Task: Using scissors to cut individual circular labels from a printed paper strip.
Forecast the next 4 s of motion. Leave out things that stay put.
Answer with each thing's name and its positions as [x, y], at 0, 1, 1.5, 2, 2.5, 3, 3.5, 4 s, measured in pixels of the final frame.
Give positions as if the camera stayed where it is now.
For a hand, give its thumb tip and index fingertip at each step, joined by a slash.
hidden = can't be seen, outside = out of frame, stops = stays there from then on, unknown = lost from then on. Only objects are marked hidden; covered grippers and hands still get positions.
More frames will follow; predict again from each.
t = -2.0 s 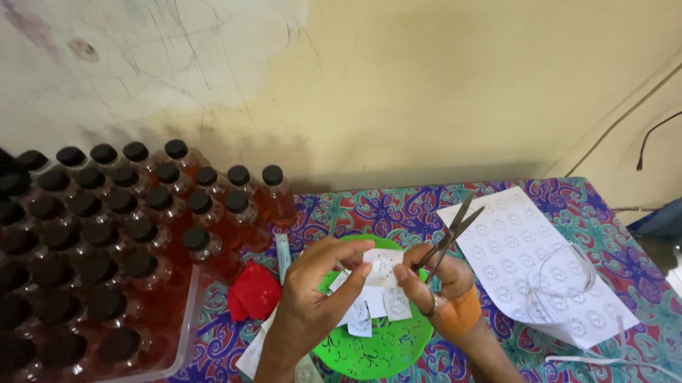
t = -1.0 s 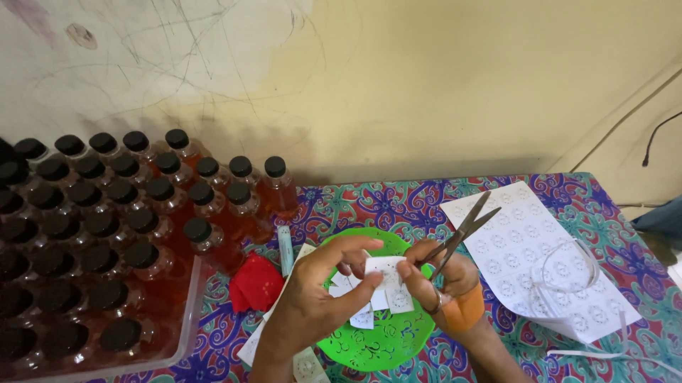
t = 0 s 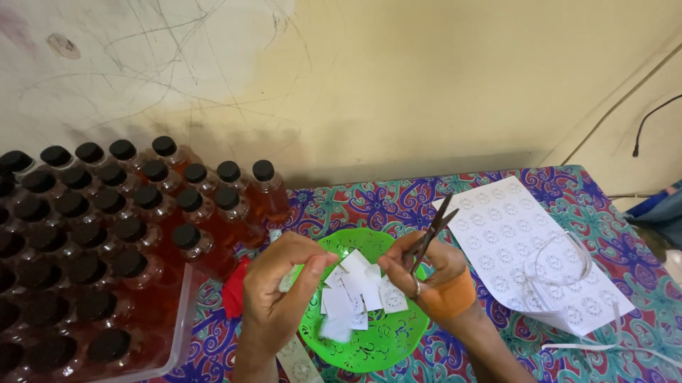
metal scissors: [430, 234] [456, 251] [446, 259] [443, 259] [442, 261] [443, 261] [442, 260] [472, 258]
printed paper label strip: [247, 350] [247, 350] [283, 337] [286, 334] [275, 322] [273, 317] [244, 336] [274, 368]
printed paper label strip: [297, 362] [297, 362] [297, 362] [297, 362] [269, 358] [270, 353] [284, 373] [284, 373]
left hand: [323, 258]/[336, 260] [257, 317]/[260, 288] [268, 353]/[262, 305] [259, 345]/[254, 299] [223, 354]/[226, 300] [228, 334]/[218, 299] [198, 334]/[195, 303] [237, 305]/[233, 260]
right hand: [382, 263]/[389, 262] [426, 263]/[424, 262] [417, 271]/[418, 267] [415, 274]/[416, 270] [414, 275]/[416, 270] [414, 275]/[416, 268] [415, 273]/[416, 268] [435, 263]/[439, 256]

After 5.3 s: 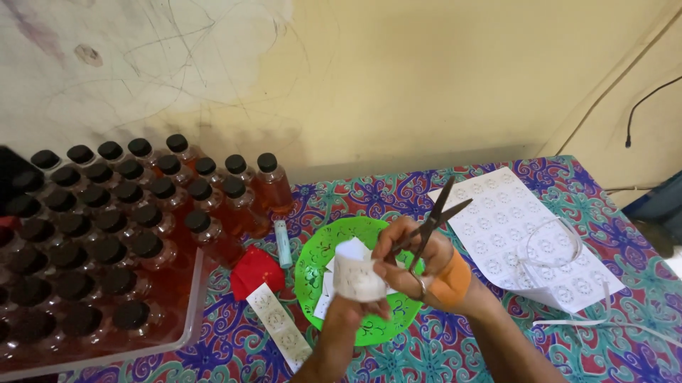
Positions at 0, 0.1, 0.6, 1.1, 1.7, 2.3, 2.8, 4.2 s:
metal scissors: [428, 226] [426, 228] [368, 226] [443, 209] [393, 234] [366, 250] [367, 252] [361, 244]
printed paper label strip: [358, 274] [348, 288] [268, 235] [280, 248] [281, 238] [284, 245] [281, 248] [279, 245]
left hand: [358, 309]/[381, 279] [353, 305]/[352, 250] [320, 204]/[311, 181] [350, 230]/[353, 232] [337, 223]/[332, 224] [341, 224]/[328, 222] [341, 226]/[327, 222] [332, 224]/[320, 221]
right hand: [376, 266]/[378, 253] [377, 273]/[377, 259] [353, 276]/[352, 261] [381, 236]/[392, 221] [366, 264]/[365, 254] [365, 301]/[349, 278] [367, 302]/[349, 281] [350, 291]/[355, 293]

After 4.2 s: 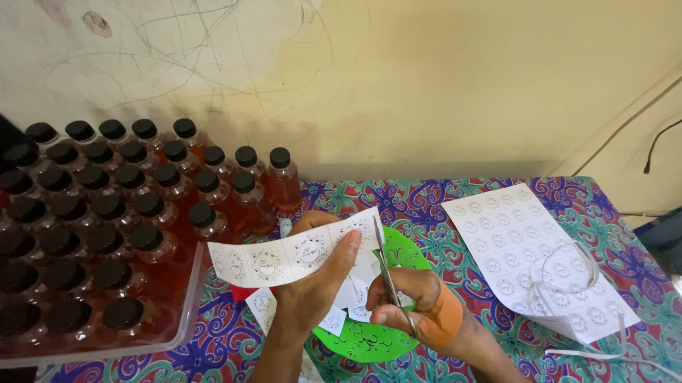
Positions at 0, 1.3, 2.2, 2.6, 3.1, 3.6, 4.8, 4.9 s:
metal scissors: [384, 261] [392, 267] [390, 267] [399, 265] [401, 261] [404, 251] [478, 213] [453, 224]
printed paper label strip: [295, 255] [310, 254] [308, 256] [322, 257] [324, 256] [327, 249] [346, 232] [321, 230]
left hand: [356, 238]/[342, 233] [368, 244]/[357, 244] [369, 245]/[356, 241] [378, 255]/[377, 242] [379, 252]/[374, 235] [381, 247]/[383, 231] [381, 246]/[383, 233] [370, 238]/[371, 233]
right hand: [370, 314]/[372, 314] [378, 314]/[375, 310] [369, 310]/[374, 314] [376, 313]/[382, 310] [379, 304]/[384, 309] [380, 294]/[387, 301] [422, 238]/[432, 219] [415, 246]/[410, 232]

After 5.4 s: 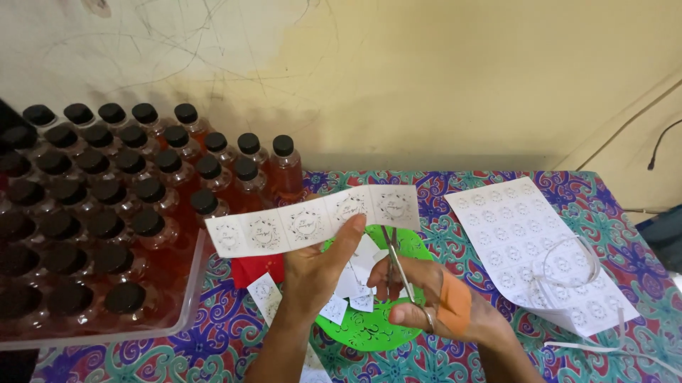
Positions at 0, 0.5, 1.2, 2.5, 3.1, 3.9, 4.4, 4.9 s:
printed paper label strip: [310, 223] [309, 234] [323, 224] [334, 240] [328, 242] [321, 240] [319, 241] [328, 240]
left hand: [361, 224]/[360, 211] [363, 228]/[363, 221] [368, 224]/[362, 225] [383, 232]/[372, 230] [380, 234]/[368, 231] [374, 230]/[363, 227] [373, 230]/[361, 230] [380, 235]/[369, 233]
right hand: [392, 313]/[372, 288] [386, 325]/[393, 301] [392, 333]/[390, 300] [395, 318]/[379, 286] [396, 311]/[375, 286] [381, 300]/[379, 294] [376, 299]/[382, 301] [376, 301]/[381, 293]

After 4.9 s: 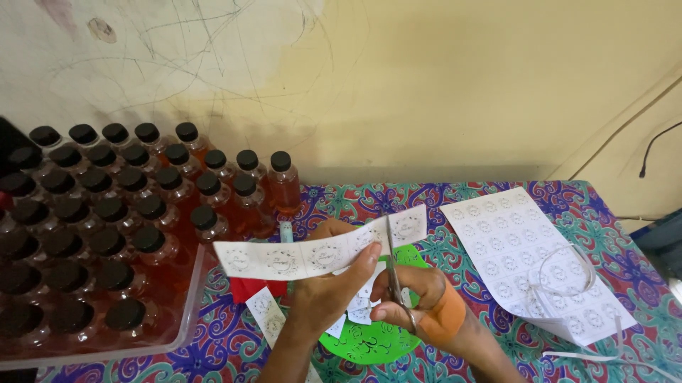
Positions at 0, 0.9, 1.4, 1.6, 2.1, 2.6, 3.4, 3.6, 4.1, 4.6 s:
metal scissors: [392, 261] [393, 258] [396, 256] [395, 254] [395, 252] [447, 233] [486, 230] [489, 229] [444, 236] [389, 268]
printed paper label strip: [324, 254] [324, 258] [329, 256] [329, 255] [328, 249] [328, 257] [357, 299] [356, 300] [326, 240] [333, 240]
left hand: [375, 249]/[363, 247] [378, 253]/[363, 251] [380, 253]/[364, 250] [380, 252]/[363, 252] [378, 251]/[366, 247] [399, 261]/[390, 260] [386, 303]/[388, 273] [381, 318]/[384, 279] [348, 236]/[349, 234] [361, 238]/[356, 237]
right hand: [372, 314]/[377, 306] [369, 311]/[379, 308] [373, 304]/[381, 303] [371, 301]/[381, 303] [372, 297]/[383, 303] [403, 267]/[404, 269] [429, 258]/[424, 246] [430, 260]/[425, 250] [410, 276]/[399, 275] [379, 323]/[373, 302]

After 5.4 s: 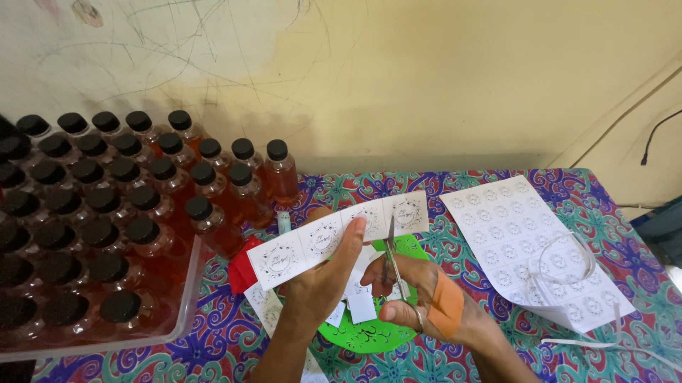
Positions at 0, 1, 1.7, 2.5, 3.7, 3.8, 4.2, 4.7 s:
left hand: [364, 229]/[354, 229] [361, 228]/[351, 232] [353, 232]/[354, 214] [365, 235]/[364, 225] [379, 245]/[379, 237] [376, 240]/[379, 239] [377, 241]/[377, 238] [374, 255]/[373, 232]
right hand: [383, 310]/[368, 288] [375, 300]/[372, 297] [370, 300]/[378, 305] [363, 303]/[374, 305] [375, 302]/[381, 306] [374, 300]/[380, 307] [372, 298]/[381, 305] [369, 296]/[380, 304]

